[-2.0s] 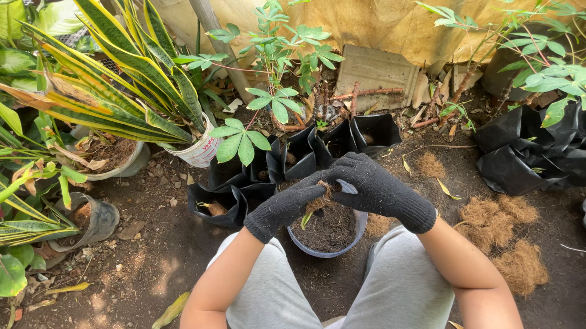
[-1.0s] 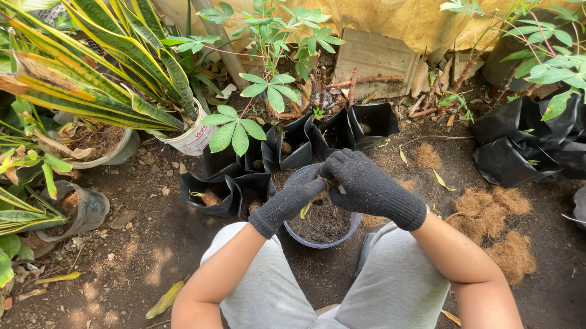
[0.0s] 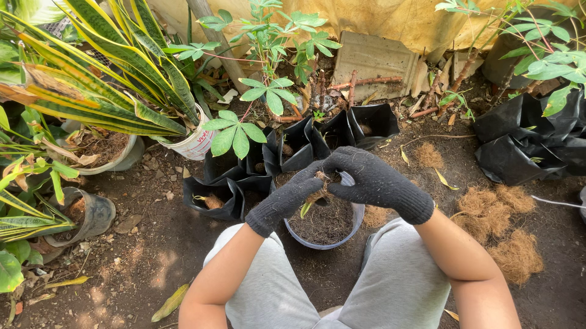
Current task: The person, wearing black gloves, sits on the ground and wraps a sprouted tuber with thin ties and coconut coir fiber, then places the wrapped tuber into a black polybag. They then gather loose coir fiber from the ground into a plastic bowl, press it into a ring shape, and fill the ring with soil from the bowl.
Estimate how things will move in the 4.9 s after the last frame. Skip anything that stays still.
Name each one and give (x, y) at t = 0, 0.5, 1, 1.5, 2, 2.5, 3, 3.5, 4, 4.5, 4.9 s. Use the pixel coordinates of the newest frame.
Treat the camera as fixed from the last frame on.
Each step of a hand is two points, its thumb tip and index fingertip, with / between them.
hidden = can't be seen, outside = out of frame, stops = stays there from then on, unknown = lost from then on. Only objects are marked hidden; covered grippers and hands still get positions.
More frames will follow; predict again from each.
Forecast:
brown tuber with a yellow-green sprout: (318, 189) (319, 185) (321, 187) (322, 183) (323, 179) (326, 183) (330, 165) (310, 154) (318, 154) (338, 135) (317, 135)
left hand: (323, 181)/(333, 162) (326, 187)/(331, 166) (326, 181)/(332, 163) (325, 177)/(330, 157) (316, 171)/(327, 152) (318, 167)/(333, 156) (344, 188)/(324, 142) (296, 148)/(308, 140) (311, 164)/(320, 163) (314, 154)/(302, 128) (299, 139)/(293, 116)
right hand: (328, 190)/(324, 170) (331, 195)/(325, 179) (333, 190)/(328, 165) (333, 185)/(331, 159) (330, 180)/(320, 155) (316, 183)/(316, 166) (340, 140)/(329, 156) (343, 122)/(336, 114) (308, 156)/(304, 138) (329, 121)/(329, 126) (321, 137)/(319, 124)

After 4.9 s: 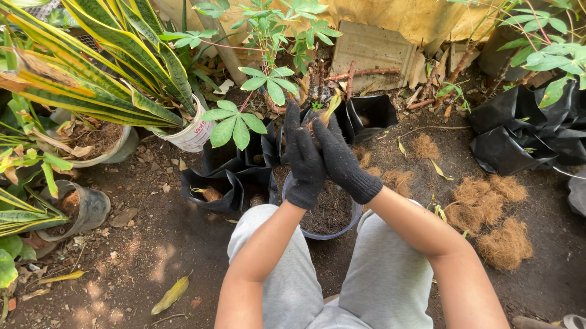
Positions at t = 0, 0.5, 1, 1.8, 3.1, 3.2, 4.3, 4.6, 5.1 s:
brown tuber with a yellow-green sprout: (318, 126) (308, 131) (313, 135) (297, 131) (307, 143) (308, 145) (316, 145) (330, 135) (323, 133)
left hand: (301, 129)/(293, 106) (292, 130)/(303, 111) (297, 135)/(317, 127) (268, 121)/(283, 112) (293, 133)/(298, 117) (290, 135)/(295, 119) (284, 131)/(302, 116) (312, 140)/(307, 114) (332, 151)/(327, 126)
right hand: (321, 128)/(319, 115) (304, 140)/(306, 111) (312, 133)/(303, 132) (313, 153)/(309, 116) (294, 148)/(299, 134) (292, 150)/(299, 136) (306, 131)/(304, 126) (332, 104)/(327, 105) (305, 165)/(308, 135)

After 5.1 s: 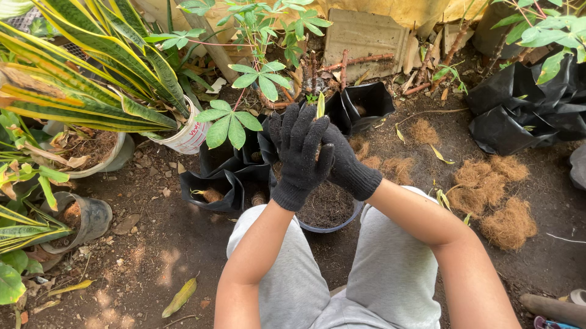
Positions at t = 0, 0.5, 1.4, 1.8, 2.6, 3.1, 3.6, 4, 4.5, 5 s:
brown tuber with a yellow-green sprout: (320, 126) (318, 131) (317, 137) (307, 130) (309, 150) (303, 142) (308, 132) (305, 133) (290, 132) (303, 136)
left hand: (330, 143)/(322, 119) (308, 137)/(307, 110) (285, 133)/(284, 107) (292, 136)/(297, 117) (289, 141)/(301, 132) (266, 122)/(293, 108) (287, 126)/(304, 117) (289, 125)/(303, 115) (267, 121)/(287, 121) (290, 129)/(302, 116)
right hand: (304, 159)/(305, 129) (308, 148)/(305, 130) (319, 117)/(312, 119) (298, 129)/(301, 121) (289, 149)/(289, 139) (303, 136)/(297, 123) (316, 117)/(325, 109) (301, 140)/(297, 124) (303, 150)/(309, 114) (295, 144)/(293, 120)

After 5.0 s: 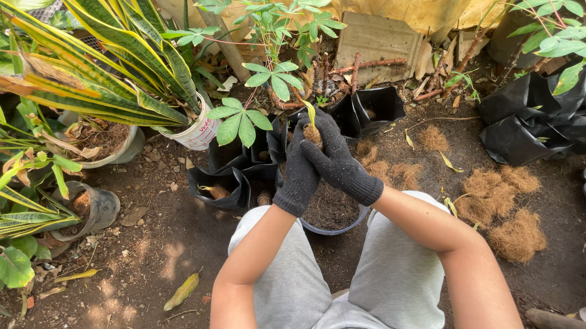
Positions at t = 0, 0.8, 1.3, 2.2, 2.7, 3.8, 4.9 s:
brown tuber with a yellow-green sprout: (312, 137) (321, 137) (315, 129) (321, 142) (320, 146) (310, 137) (316, 138)
left hand: (299, 129)/(311, 117) (289, 132)/(317, 122) (304, 131)/(308, 110) (303, 136)/(318, 128) (302, 140)/(319, 133) (293, 134)/(308, 127) (307, 137)/(316, 127)
right hand: (303, 144)/(303, 120) (305, 135)/(310, 130) (326, 127)/(316, 116) (347, 110)/(320, 114) (342, 108)/(317, 125) (320, 146)/(318, 112) (320, 141)/(317, 130)

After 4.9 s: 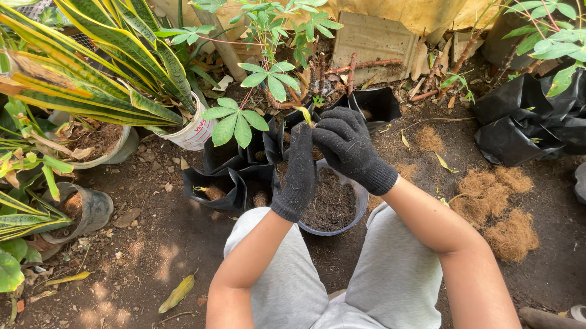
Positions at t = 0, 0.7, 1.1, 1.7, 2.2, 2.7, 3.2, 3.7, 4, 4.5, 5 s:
brown tuber with a yellow-green sprout: (312, 139) (318, 144) (317, 141) (318, 150) (327, 149) (321, 145) (306, 134) (231, 174) (222, 169) hidden hidden
left hand: (303, 137)/(312, 127) (308, 137)/(315, 126) (311, 149)/(311, 126) (309, 143)/(309, 128) (318, 139)/(316, 124) (324, 135)/(322, 125) (309, 125)/(310, 119) (225, 155)/(230, 157) (211, 157)/(207, 156) (256, 166)/(252, 161) (344, 171)/(343, 142)
right hand: (317, 142)/(314, 131) (322, 128)/(318, 124) (319, 132)/(321, 129) (322, 136)/(312, 122) (325, 136)/(318, 125) (322, 128)/(330, 131) (314, 123)/(312, 132) (333, 156)/(331, 159) (326, 182)/(325, 178) (313, 173)/(316, 171) (348, 163)/(341, 138)

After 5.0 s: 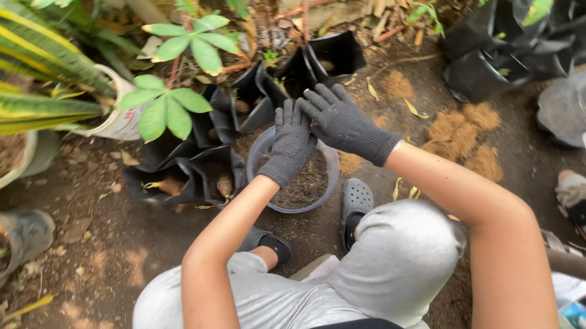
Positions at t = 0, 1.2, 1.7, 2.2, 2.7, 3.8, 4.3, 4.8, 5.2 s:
loose clump of brown coir fiber: (351, 160) (359, 130) (365, 134) (366, 138) (355, 151) (256, 149) (256, 147) (258, 149) (268, 151)
left hand: (312, 134)/(306, 102) (339, 116)/(335, 107) (347, 132)/(336, 117) (356, 157)/(350, 145) (348, 150)/(344, 141) (268, 147)/(264, 137) (265, 142)/(261, 133) (268, 144)/(267, 133) (272, 144)/(267, 135)
right hand: (314, 129)/(302, 101) (342, 135)/(349, 130) (367, 145)/(361, 135) (381, 138)/(379, 133) (325, 137)/(328, 117) (482, 122)/(495, 88) unknown

